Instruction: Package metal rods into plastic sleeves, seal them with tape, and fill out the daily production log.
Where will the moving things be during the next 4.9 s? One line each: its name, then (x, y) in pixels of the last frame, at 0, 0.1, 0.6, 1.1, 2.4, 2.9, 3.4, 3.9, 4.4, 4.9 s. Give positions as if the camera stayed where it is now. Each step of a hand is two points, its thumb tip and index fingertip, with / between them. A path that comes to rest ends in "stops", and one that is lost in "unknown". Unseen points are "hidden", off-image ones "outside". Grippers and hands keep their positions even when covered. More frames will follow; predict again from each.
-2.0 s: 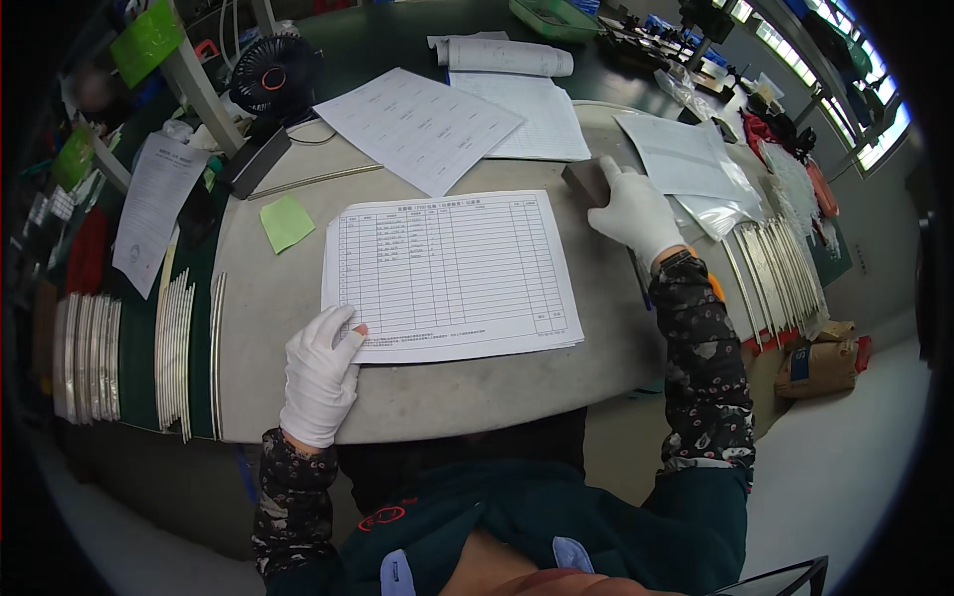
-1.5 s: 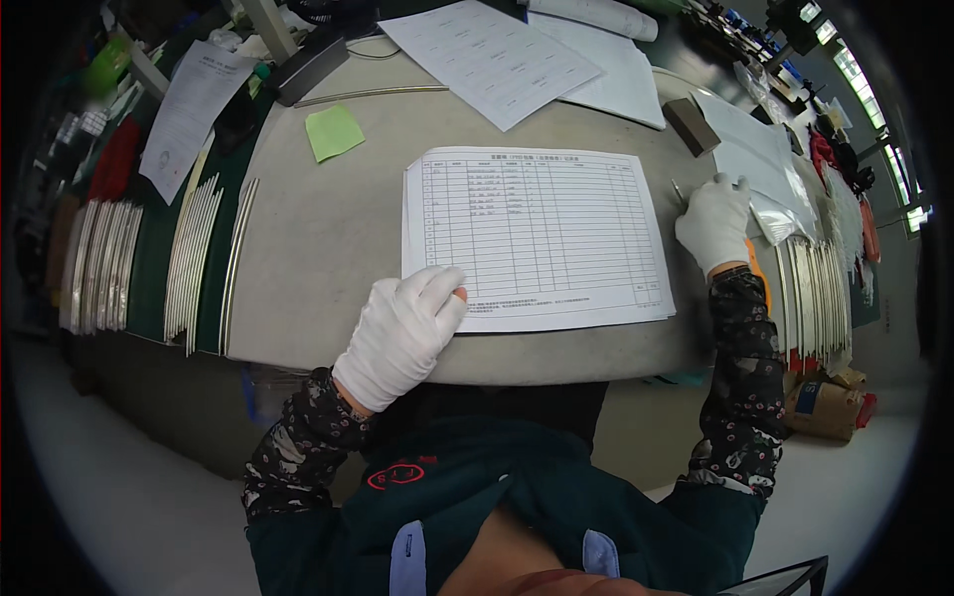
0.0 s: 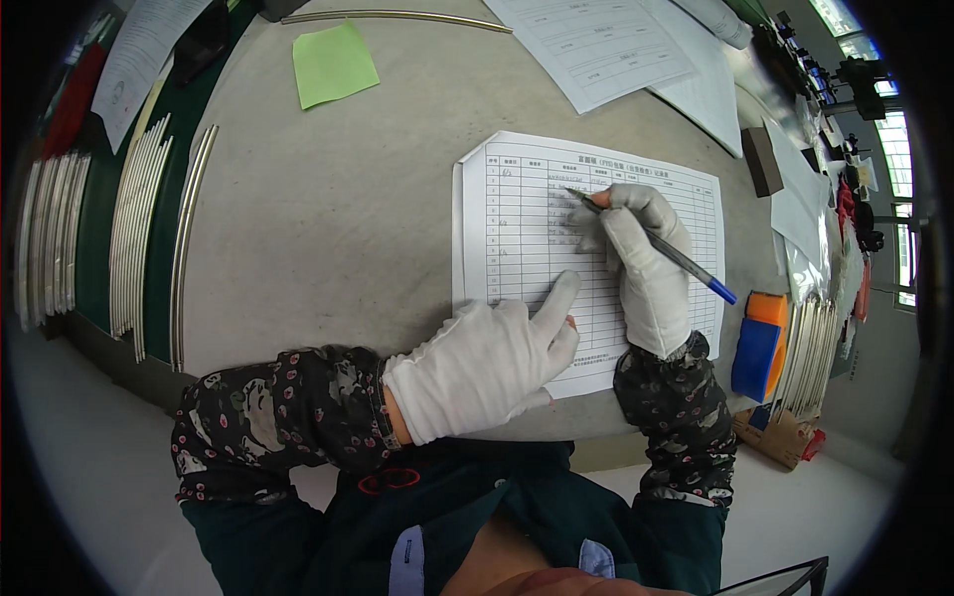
ballpoint pen with blue end: (653, 246) (653, 247) (672, 235) (655, 255) (782, 182) outside outside outside outside (674, 2)
densely printed table sheet: hidden hidden hidden hidden hidden outside outside outside outside (703, 60)
white clipboard pages: (715, 18) (715, 18) (715, 18) (715, 18) (715, 18) outside outside (713, 15) (656, 1) (682, 65)
left hand: (530, 390)/(552, 328) (529, 390)/(552, 328) (523, 390)/(550, 325) (516, 385)/(543, 320) (527, 364)/(535, 317) (526, 363)/(539, 325) (545, 360)/(554, 327) (538, 361)/(538, 336) (539, 352)/(547, 320) (528, 360)/(536, 329)
right hand: (620, 204)/(602, 213) (598, 216)/(598, 209) (601, 210)/(605, 219) (612, 195)/(587, 194) (765, 154)/(767, 154) outside outside outside outside (688, 1)/outside

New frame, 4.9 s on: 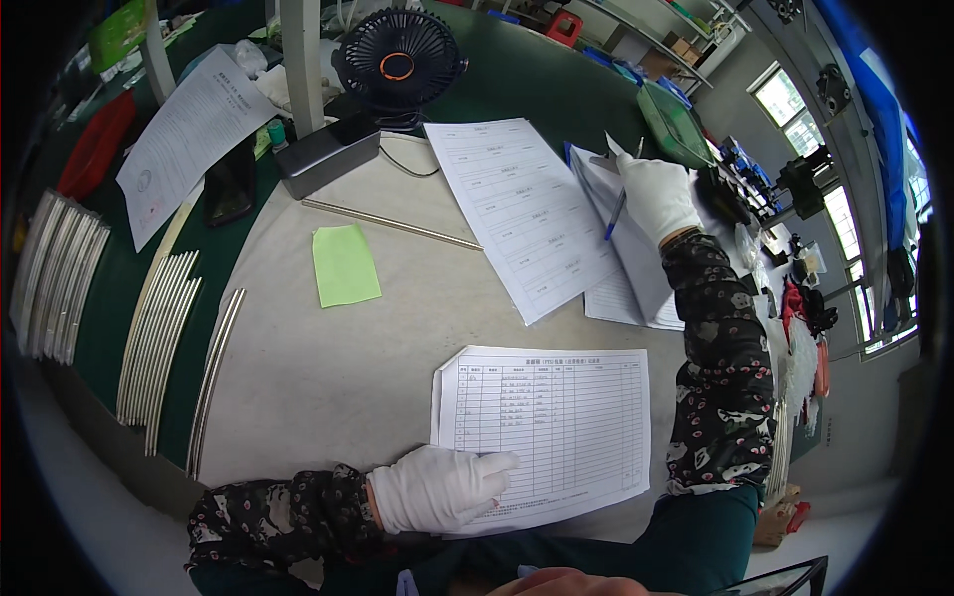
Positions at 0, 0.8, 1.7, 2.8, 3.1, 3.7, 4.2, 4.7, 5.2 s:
ballpoint pen with blue end: (622, 197) (660, 269) (638, 407) (584, 477) (579, 509) (580, 514) (617, 436) (600, 414) (604, 411)
densely printed table sheet: (644, 238) (652, 217) (534, 342) (491, 343) (431, 330) (431, 341) (426, 324) (415, 324) (415, 324)
left hand: (487, 501)/(494, 479) (488, 500)/(495, 480) (430, 422)/(460, 378) (466, 433)/(485, 424) (345, 401)/(347, 396) (405, 483)/(433, 441) (469, 455)/(466, 397) (472, 477)/(474, 422) (479, 481)/(478, 422)
right hand: (636, 184)/(633, 175) (672, 271)/(673, 255) (628, 381)/(640, 379) (550, 486)/(577, 452) (557, 518)/(577, 488) (567, 509)/(582, 492) (632, 409)/(572, 402) (602, 384)/(558, 395) (606, 383)/(564, 396)

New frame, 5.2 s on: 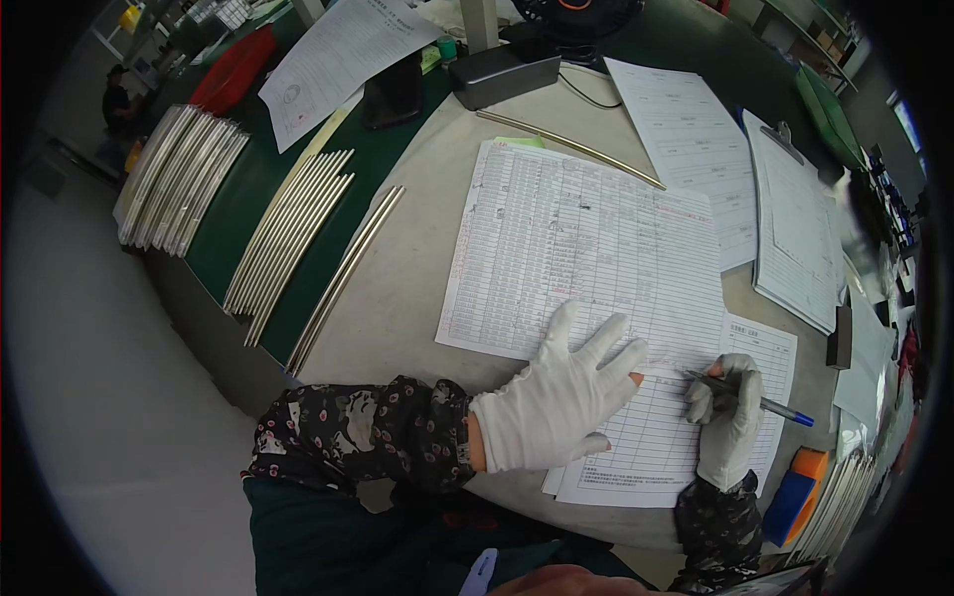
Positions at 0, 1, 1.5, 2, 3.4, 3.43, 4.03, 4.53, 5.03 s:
ballpoint pen with blue end: (750, 398) (747, 398) (747, 398) (744, 403) (777, 413) (778, 414) (766, 401) (776, 392) (774, 396)
densely printed table sheet: (584, 256) (584, 256) (584, 256) (584, 256) (599, 261) (598, 260) (582, 257) (605, 260) (601, 260)
left hand: (604, 446)/(622, 381) (600, 447)/(617, 386) (600, 447)/(618, 384) (596, 450)/(617, 389) (585, 422)/(630, 342) (590, 424)/(629, 348) (599, 428)/(632, 354) (585, 420)/(662, 334) (583, 418)/(653, 331)
right hand: (761, 366)/(715, 372) (758, 367)/(712, 374) (756, 368)/(711, 372) (752, 370)/(709, 376) (798, 388)/(757, 381) (797, 388)/(757, 382) (783, 375)/(745, 376) (791, 364)/(754, 354) (790, 370)/(753, 360)

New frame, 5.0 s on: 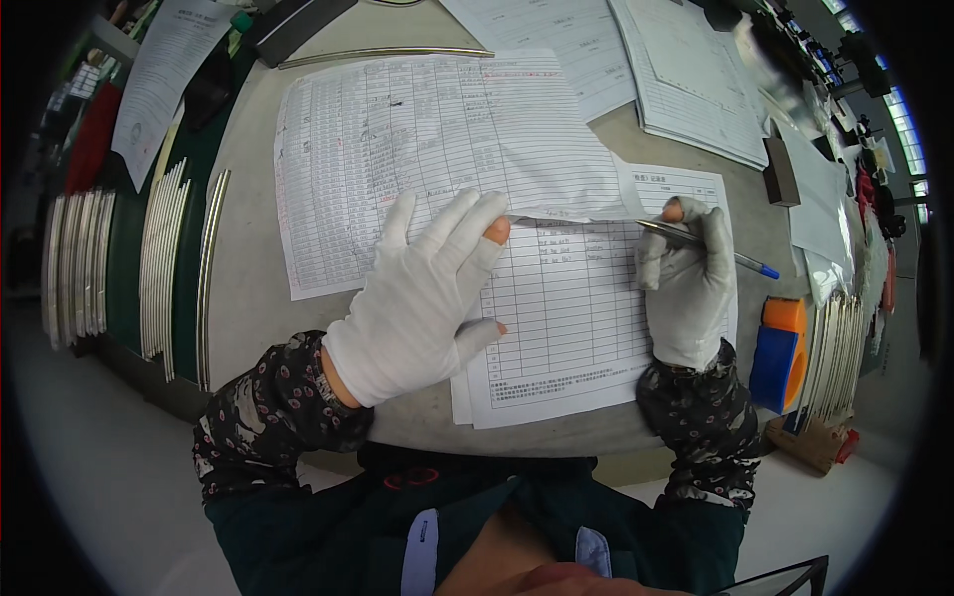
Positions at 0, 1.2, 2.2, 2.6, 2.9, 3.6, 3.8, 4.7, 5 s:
ballpoint pen with blue end: (710, 246) (706, 249) (705, 248) (706, 248) (705, 248) (708, 250) (707, 249) (709, 251) (717, 267)
left hand: (484, 330)/(515, 208) (515, 337)/(511, 239) (511, 336)/(511, 236) (509, 336)/(511, 239) (509, 336)/(514, 236) (508, 335)/(513, 236) (506, 334)/(513, 235) (487, 331)/(517, 209) (488, 329)/(517, 209)
right hand: (721, 211)/(667, 210) (709, 215)/(668, 220) (711, 213)/(666, 219) (712, 215)/(666, 220) (713, 214)/(668, 220) (711, 214)/(666, 217) (709, 214)/(664, 218) (714, 215)/(666, 213) (732, 231)/(676, 231)

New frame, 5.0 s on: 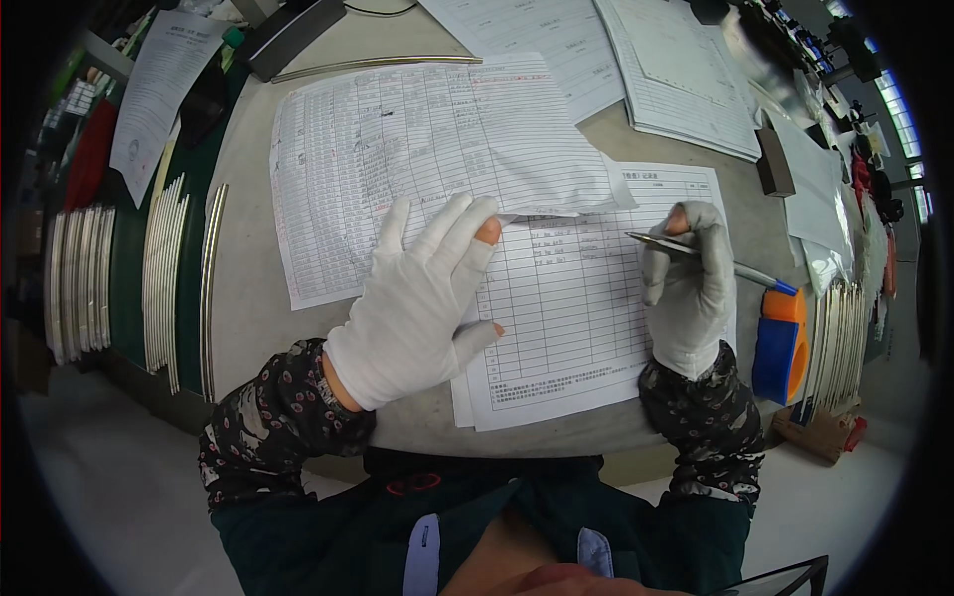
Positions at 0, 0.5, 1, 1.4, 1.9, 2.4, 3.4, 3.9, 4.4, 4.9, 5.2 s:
ballpoint pen with blue end: (711, 259) (657, 262) (652, 258) (650, 258) (650, 258) (652, 259) (653, 261) (660, 261) (658, 262) (664, 262) (667, 261)
right hand: (724, 223)/(668, 225) (576, 252)/(586, 245) (568, 260)/(592, 266) (562, 264)/(585, 270) (561, 263)/(584, 269) (564, 263)/(586, 270) (569, 264)/(590, 270) (577, 256)/(598, 265) (575, 260)/(593, 267) (581, 256)/(597, 263) (583, 256)/(600, 265)

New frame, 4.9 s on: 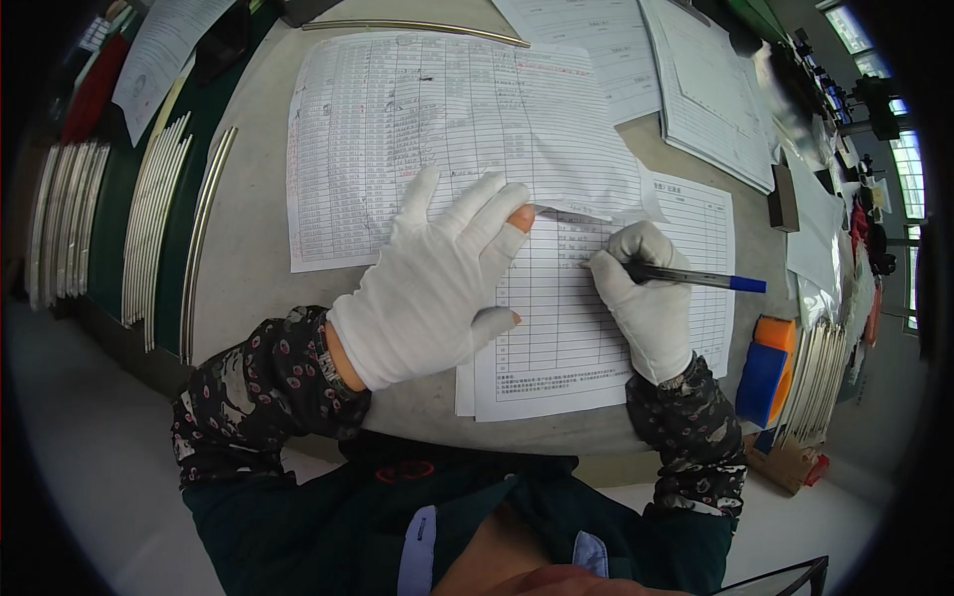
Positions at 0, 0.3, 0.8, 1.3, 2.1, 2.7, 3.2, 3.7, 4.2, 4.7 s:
ballpoint pen with blue end: (675, 276) (679, 275) (675, 272) (678, 273) (690, 275) (685, 273) (683, 275) (686, 273) (687, 272) (701, 268)
densely printed table sheet: (465, 136) (465, 138) (461, 134) (446, 133) (446, 134) (468, 139) stops
left hand: (499, 319)/(528, 210) (502, 319)/(525, 214) (499, 316)/(518, 213) (515, 321)/(524, 224) (511, 320)/(522, 230) (484, 320)/(534, 200) (489, 322)/(535, 205) (489, 323)/(531, 205) stops
right hand: (596, 257)/(611, 266) (598, 257)/(614, 269) (598, 253)/(615, 265) (608, 263)/(627, 272) (619, 259)/(639, 272) (601, 255)/(622, 270) (602, 258)/(621, 271) (604, 259)/(620, 271) (608, 258)/(623, 268) (623, 255)/(637, 266)

